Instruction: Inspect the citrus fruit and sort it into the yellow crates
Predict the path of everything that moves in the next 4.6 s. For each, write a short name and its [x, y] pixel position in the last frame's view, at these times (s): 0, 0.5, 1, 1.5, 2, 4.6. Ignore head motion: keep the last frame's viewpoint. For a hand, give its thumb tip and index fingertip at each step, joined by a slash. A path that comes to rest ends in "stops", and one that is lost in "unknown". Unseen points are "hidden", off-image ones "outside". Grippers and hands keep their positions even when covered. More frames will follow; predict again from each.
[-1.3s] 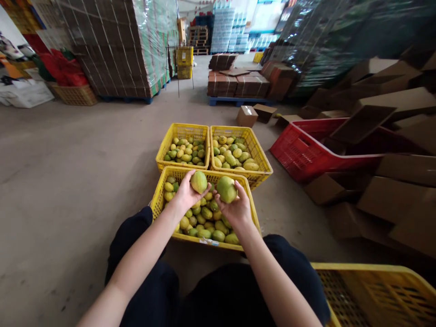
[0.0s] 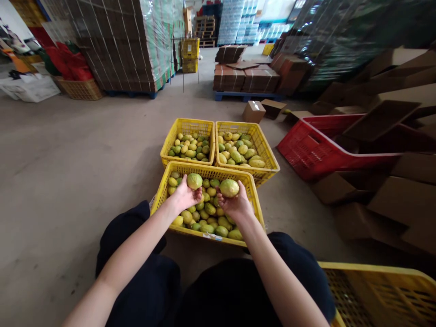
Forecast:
small green citrus fruit: [194, 182] [193, 182] [198, 178] [203, 176] [196, 168] hidden
large green citrus fruit: [229, 188] [228, 189] [224, 188] [228, 182] [230, 177] [232, 140]
left hand: [185, 176]/[202, 182] [186, 175]/[197, 179] [193, 171]/[194, 173] [210, 183]/[200, 170] [186, 165]/[197, 164] [181, 193]/[177, 191]
right hand: [236, 181]/[224, 183] [233, 182]/[222, 184] [227, 177]/[224, 181] [216, 189]/[233, 177] [236, 182]/[234, 170] [216, 200]/[219, 191]

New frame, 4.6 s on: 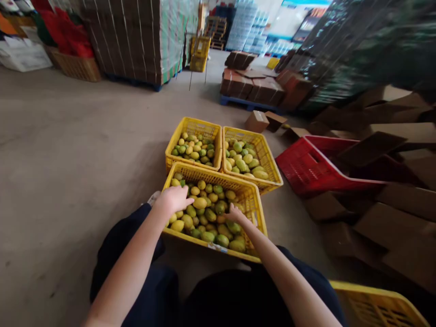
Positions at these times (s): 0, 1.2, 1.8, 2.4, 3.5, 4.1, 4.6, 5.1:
bumpy green citrus fruit: hidden [243, 176] [261, 205] [270, 209] [245, 192] [242, 203] [242, 216] [244, 214]
large pale yellow citrus fruit: hidden hidden hidden [190, 201] [208, 191] [218, 201] [220, 210] [218, 206]
left hand: [193, 200]/[187, 197] [188, 208]/[180, 203] [172, 227]/[175, 214] [193, 211]/[190, 198] [203, 172]/[215, 178] [210, 181]/[227, 192] [219, 184]/[232, 192] [216, 181]/[228, 188]
right hand: [220, 207]/[223, 198] [238, 182]/[243, 169] [264, 189]/[262, 191] [272, 191]/[272, 195] [245, 195]/[245, 186] [223, 214]/[239, 191] [221, 222]/[232, 207] [225, 218]/[234, 205]

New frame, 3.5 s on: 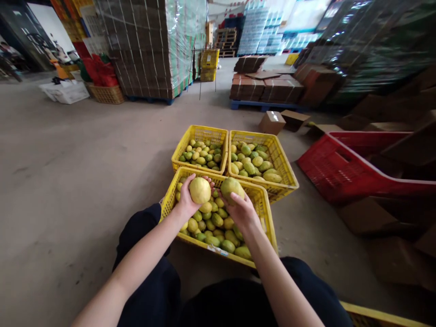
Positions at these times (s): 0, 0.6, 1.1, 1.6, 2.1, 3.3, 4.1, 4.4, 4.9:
bumpy green citrus fruit: [232, 190] [226, 200] [225, 211] [227, 209] [227, 206] [227, 203] [221, 202] stops
large pale yellow citrus fruit: [200, 190] [203, 197] [202, 204] [204, 202] [205, 200] [205, 197] stops
left hand: [195, 172]/[206, 178] [195, 179]/[212, 189] [201, 181]/[215, 189] [202, 179]/[214, 185] [201, 179]/[213, 189] [200, 178]/[206, 183] [197, 186]/[200, 187] stops
right hand: [230, 192]/[234, 185] [209, 210]/[224, 188] [206, 216]/[216, 203] [208, 212]/[219, 201] [210, 208]/[220, 198] [214, 201]/[220, 196] [222, 193]/[222, 197] [224, 194]/[214, 203] [226, 194]/[215, 204]

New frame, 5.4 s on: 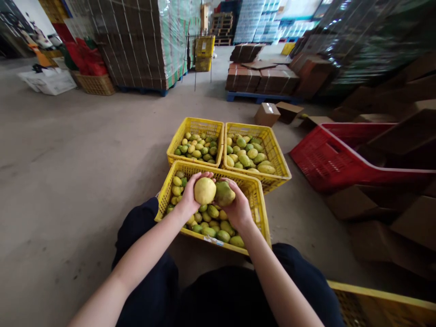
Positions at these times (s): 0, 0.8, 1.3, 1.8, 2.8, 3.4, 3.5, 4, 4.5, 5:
bumpy green citrus fruit: [224, 193] [226, 197] [224, 190] [212, 185] [201, 184] [197, 191] [195, 193] [194, 193] [196, 187] [196, 188]
large pale yellow citrus fruit: [204, 191] [210, 200] [215, 204] [211, 199] [221, 197] [219, 198] [217, 200] [215, 200] [213, 196] [218, 199]
left hand: [201, 173]/[206, 174] [208, 178]/[208, 188] [216, 186]/[224, 180] [205, 181]/[214, 178] [198, 166]/[203, 175] [198, 175]/[204, 185] [197, 176]/[204, 188] [193, 171]/[202, 186] [191, 178]/[197, 175] [192, 175]/[200, 173]
right hand: [228, 183]/[224, 181] [233, 182]/[225, 186] [231, 184]/[225, 181] [198, 204]/[217, 177] [206, 202]/[218, 185] [204, 204]/[215, 187] [203, 205]/[214, 189] [201, 206]/[213, 186] [213, 188]/[210, 189] [226, 182]/[215, 184]

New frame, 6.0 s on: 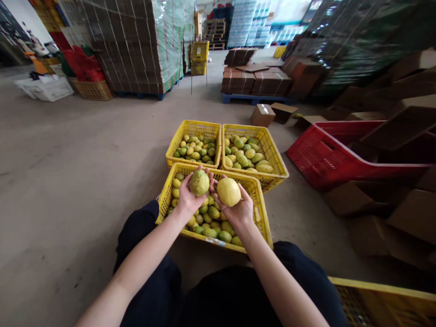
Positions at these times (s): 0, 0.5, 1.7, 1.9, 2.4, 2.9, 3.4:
bumpy green citrus fruit: [199, 183] [203, 188] [194, 207] [195, 204] [199, 193] [203, 189] [219, 223]
large pale yellow citrus fruit: [228, 192] [231, 195] [229, 215] [228, 210] [227, 200] [226, 195] [254, 189]
left hand: [195, 174]/[201, 165] [197, 178]/[204, 171] [195, 180]/[194, 199] [196, 179]/[196, 193] [197, 180]/[200, 179] [196, 180]/[203, 172] [223, 221]/[229, 219]
right hand: [235, 184]/[224, 176] [238, 185]/[232, 180] [234, 195]/[225, 205] [232, 191]/[224, 198] [234, 183]/[227, 184] [235, 186]/[224, 182] [264, 181]/[258, 174]

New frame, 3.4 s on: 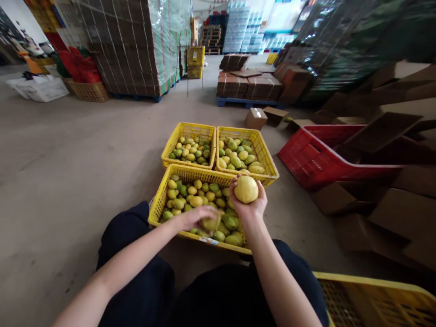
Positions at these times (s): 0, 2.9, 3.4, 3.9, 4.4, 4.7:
bumpy green citrus fruit: [211, 221] [215, 191] [239, 190] [236, 191] [239, 188] [230, 190]
large pale yellow citrus fruit: [246, 189] [223, 136] stops
left hand: [215, 219]/[220, 217] [176, 204]/[173, 202] [184, 225]/[182, 224] [191, 219]/[189, 218] unknown
right hand: [253, 180]/[247, 174] [213, 191]/[212, 185] [237, 176]/[235, 178] [238, 174]/[235, 179] [243, 173]/[239, 177] [232, 177]/[231, 178]

